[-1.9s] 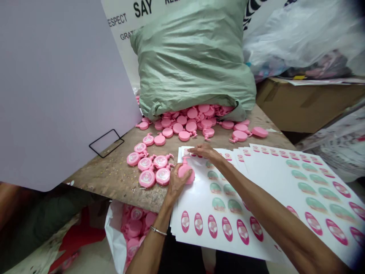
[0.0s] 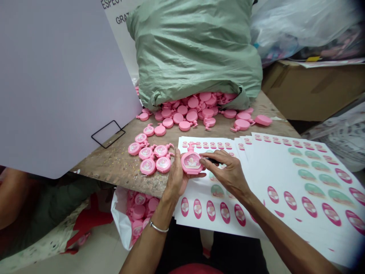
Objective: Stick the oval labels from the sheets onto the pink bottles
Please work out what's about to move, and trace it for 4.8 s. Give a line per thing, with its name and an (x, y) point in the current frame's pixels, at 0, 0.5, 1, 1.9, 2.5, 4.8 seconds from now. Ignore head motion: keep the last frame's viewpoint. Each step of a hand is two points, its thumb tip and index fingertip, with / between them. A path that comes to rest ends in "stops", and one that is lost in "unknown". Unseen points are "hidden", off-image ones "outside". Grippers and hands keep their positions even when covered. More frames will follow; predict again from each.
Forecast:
black tweezers: (211, 160) (211, 159) (207, 154) (164, 171) (142, 179) (232, 131)
labelled pink bottle: (163, 164) (163, 164) (163, 164) (151, 172) hidden hidden
labelled pink bottle: (134, 148) (134, 148) (134, 148) (130, 155) hidden hidden
labelled pink bottle: (141, 139) (141, 139) (141, 139) (136, 147) (119, 189) hidden
left hand: (179, 148)/(193, 149) (180, 147)/(195, 149) (188, 157)/(190, 157) (137, 139)/(140, 139) (112, 181)/(119, 180) (165, 118)/(165, 116)
right hand: (201, 160)/(199, 157) (201, 160)/(200, 157) (194, 160)/(204, 144) (159, 179)/(158, 151) (143, 200)/(138, 185) (223, 130)/(224, 129)

